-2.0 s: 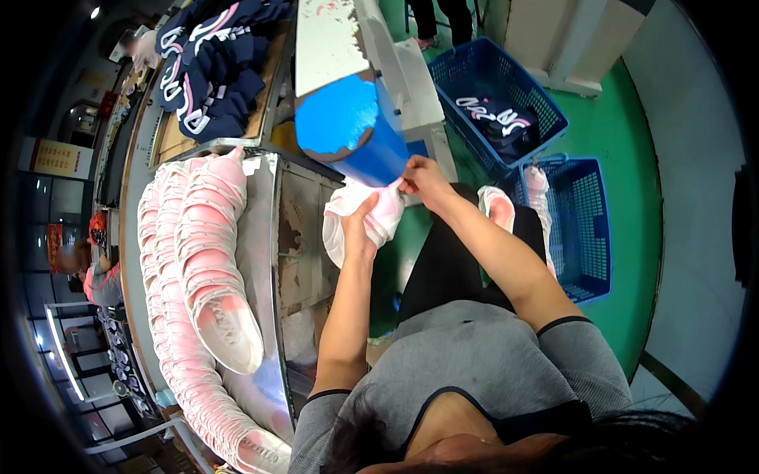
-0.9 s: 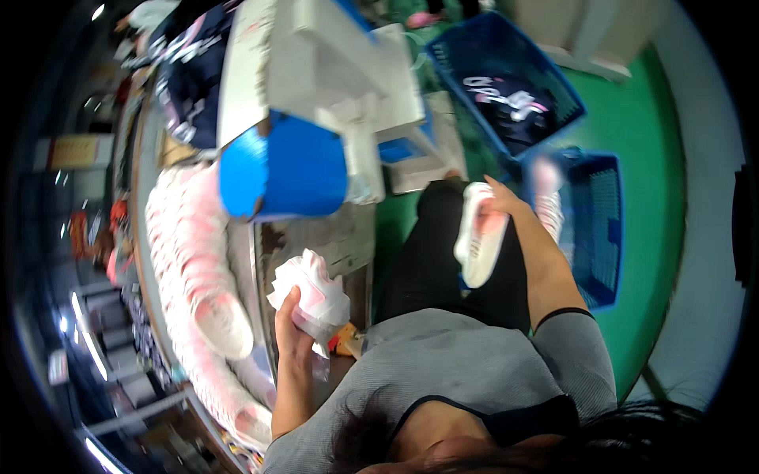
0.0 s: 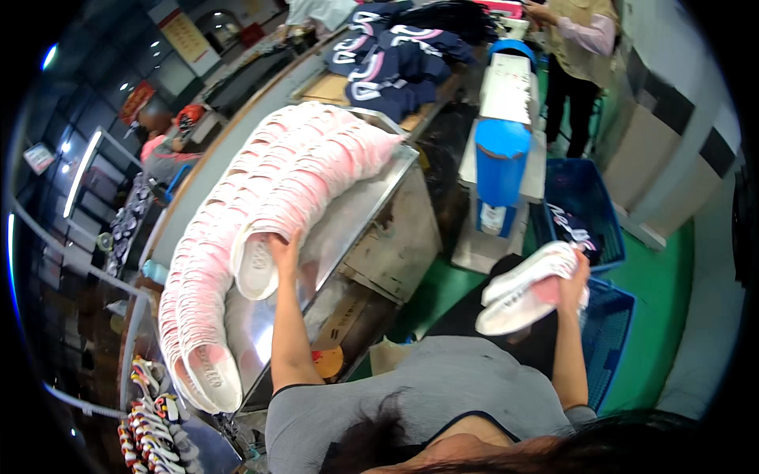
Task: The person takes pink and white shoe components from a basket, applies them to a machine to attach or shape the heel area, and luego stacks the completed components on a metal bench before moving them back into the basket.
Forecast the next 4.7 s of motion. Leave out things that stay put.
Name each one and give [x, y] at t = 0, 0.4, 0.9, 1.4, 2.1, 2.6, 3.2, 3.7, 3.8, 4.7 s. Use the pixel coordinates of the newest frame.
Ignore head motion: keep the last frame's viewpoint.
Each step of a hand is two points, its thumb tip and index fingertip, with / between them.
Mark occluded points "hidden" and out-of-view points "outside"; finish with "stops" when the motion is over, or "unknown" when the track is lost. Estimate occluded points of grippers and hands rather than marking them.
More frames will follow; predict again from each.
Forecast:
small bunch of pink and white shoe uppers: [530, 288] [495, 268] [479, 255] [469, 234] [492, 248] [454, 246] [474, 232] [467, 247] [460, 249] [465, 223]
left hand: [296, 233]/[269, 223] [487, 289]/[498, 280] [447, 247]/[460, 249] [466, 225]/[469, 227] [439, 238]/[442, 239] [455, 240]/[452, 235] [469, 216]/[471, 213] [442, 238]/[440, 234] [457, 258]/[450, 250] [466, 218]/[464, 213]
right hand: [563, 268]/[575, 250] [525, 258]/[548, 238] [516, 246]/[515, 243] [484, 231]/[484, 232] [536, 227]/[530, 235] [508, 239]/[510, 240] [494, 221]/[495, 224] [540, 225]/[536, 235] [524, 228]/[519, 239] [496, 216]/[498, 221]

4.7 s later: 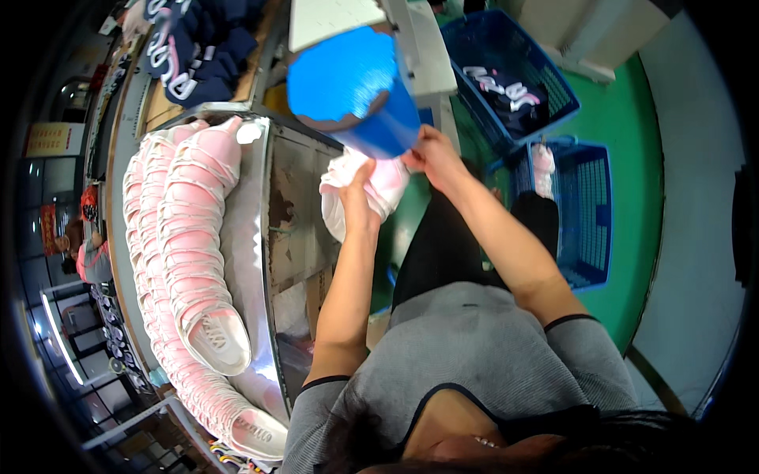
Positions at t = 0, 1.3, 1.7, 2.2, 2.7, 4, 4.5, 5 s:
long stack of pink and white shoe uppers: [193, 237] [193, 256] [197, 252] [123, 250] [624, 113] [578, 200] stops
long stack of pink and white shoe uppers: [543, 173] [543, 173] [543, 173] [543, 173] [543, 173] [522, 218] [510, 218] [523, 217]
small bunch of pink and white shoe uppers: [365, 187] [223, 349] hidden hidden hidden hidden hidden hidden
left hand: [368, 160]/[365, 150] [204, 306]/[194, 314] [210, 309]/[201, 317] [199, 357]/[185, 357] [610, 156]/[609, 105] [565, 184]/[573, 174] [543, 171]/[537, 155] [548, 184]/[549, 163]
right hand: [407, 136]/[412, 142] [318, 192]/[321, 158] [212, 168]/[215, 121] [159, 157]/[113, 2] [646, 227]/[662, 228] [542, 256]/[558, 247] [526, 255]/[540, 235] [531, 250]/[542, 238]

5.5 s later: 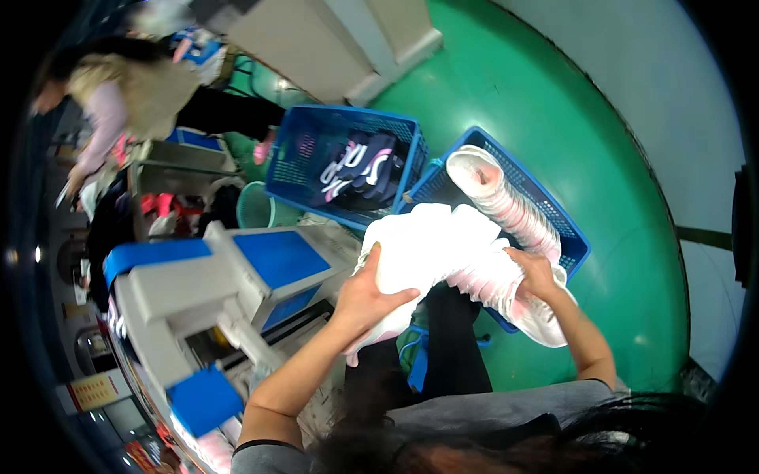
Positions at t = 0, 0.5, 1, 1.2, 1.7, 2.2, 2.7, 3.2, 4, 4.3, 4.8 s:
long stack of pink and white shoe uppers: [451, 251] [419, 416] [390, 354] [392, 350] [418, 385] [421, 377] [447, 355] [392, 395] [390, 378] stops
small bunch of pink and white shoe uppers: hidden hidden hidden hidden hidden hidden hidden hidden [329, 449] [306, 440] [304, 406]
left hand: [414, 296]/[373, 247] [341, 433]/[362, 425] [337, 355]/[352, 348] [334, 352]/[339, 346] [301, 412]/[323, 376] [311, 354]/[318, 319] [373, 282]/[360, 276] [380, 453]/[390, 428] [330, 454]/[344, 426] [324, 455]/[308, 429] [302, 409]/[301, 391]
right hand: [517, 276]/[509, 252] [526, 407]/[510, 383] [542, 353]/[515, 336] [545, 352]/[515, 327] [533, 391]/[510, 365] [500, 422]/[491, 382] [464, 449]/[462, 406] [388, 416]/[398, 375] [388, 375]/[390, 345] [313, 397]/[309, 368] [281, 374]/[289, 363]

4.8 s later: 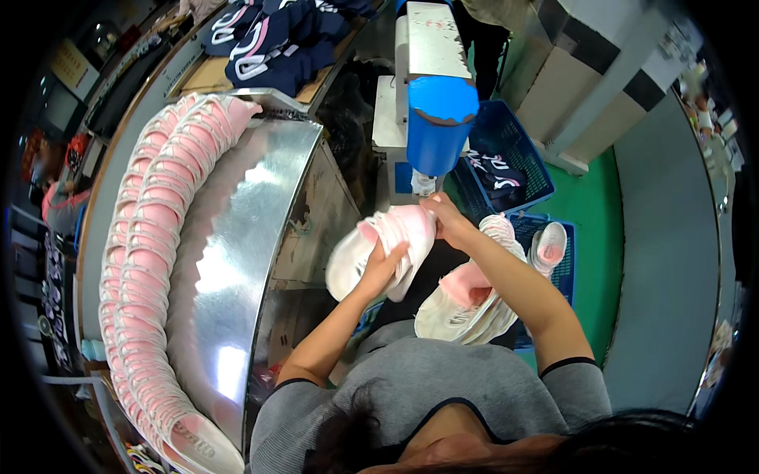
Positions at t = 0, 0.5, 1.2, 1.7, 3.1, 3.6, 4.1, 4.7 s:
small bunch of pink and white shoe uppers: [382, 246] [372, 235] [404, 209] [342, 235] [348, 193] [222, 170] [229, 158] [229, 158]
pink and white shoe upper: hidden [420, 249] [426, 234] [430, 223] [423, 237] [409, 222] [391, 209] [400, 204]
left hand: [399, 244]/[399, 232] [378, 223]/[389, 222] [407, 184]/[414, 182] [379, 216]/[382, 211] [358, 179]/[350, 171] [246, 148]/[234, 152] [405, 202]/[412, 203] [395, 173]/[403, 173]
right hand: [420, 201]/[425, 203] [440, 212]/[443, 205] [432, 185]/[431, 191] [472, 191]/[465, 198] [452, 184]/[446, 195] [416, 220]/[420, 208] [428, 203]/[426, 204] [444, 194]/[445, 193]

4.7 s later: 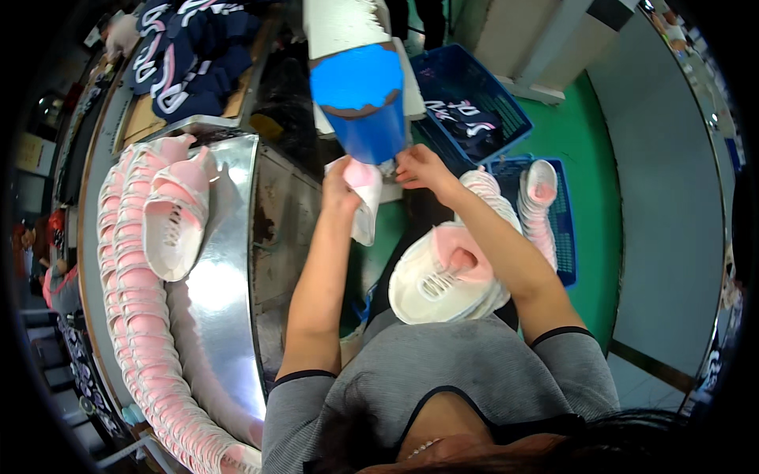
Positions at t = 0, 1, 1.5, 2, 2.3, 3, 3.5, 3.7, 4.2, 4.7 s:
long stack of pink and white shoe uppers: [457, 255] [473, 233] [487, 239] stops
pink and white shoe upper: [358, 193] [175, 221] [175, 242] stops
small bunch of pink and white shoe uppers: hidden [469, 262] [406, 269] [375, 239] [364, 228] [366, 207] [385, 214] [358, 242] [345, 199] [379, 206]
left hand: [346, 160]/[354, 156] [174, 192]/[178, 188] [405, 300]/[428, 264] [398, 231]/[399, 219] [348, 220]/[360, 214] [361, 172]/[367, 169] [327, 213]/[336, 207] [387, 234]/[384, 222] [357, 188]/[355, 179] [336, 171]/[351, 164]
right hand: [402, 169]/[404, 166] [480, 245]/[480, 228] [431, 224]/[434, 194] [412, 196]/[420, 180] [404, 186]/[400, 186] [386, 165]/[387, 169] [434, 156]/[431, 161] [405, 176]/[400, 180] [381, 171]/[386, 171] [390, 143]/[388, 147]

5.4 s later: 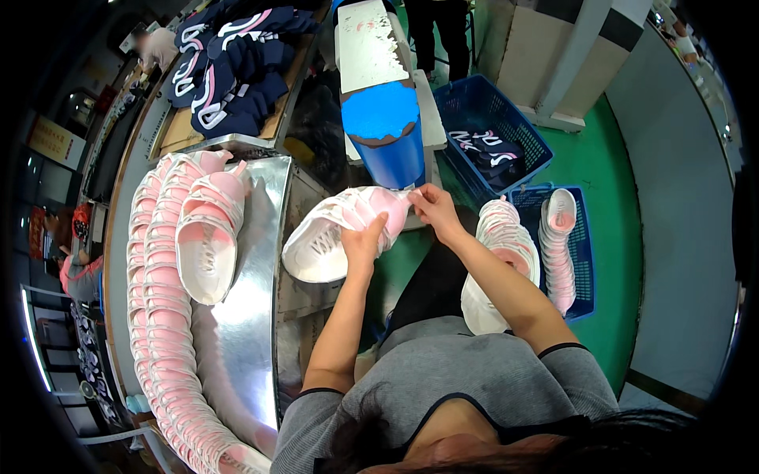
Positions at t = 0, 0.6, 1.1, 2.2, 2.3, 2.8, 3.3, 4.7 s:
small bunch of pink and white shoe uppers: [350, 229] [370, 220] [237, 299] [213, 262] stops
small bunch of pink and white shoe uppers: hidden hidden [501, 291] [445, 235] [409, 262] [395, 250] [388, 233] [378, 225]
left hand: [382, 214]/[368, 202] [373, 190]/[381, 186] [250, 297]/[229, 282] [399, 272]/[420, 257] [422, 241]/[439, 236] [357, 228]/[369, 230] [388, 198]/[392, 195] [381, 203]/[380, 194]
right hand: [410, 194]/[413, 198] [415, 173]/[415, 178] [513, 267]/[514, 240] [468, 222]/[497, 190] [440, 243]/[467, 203] [435, 207]/[434, 199] [410, 198]/[412, 201] [407, 197]/[412, 200]

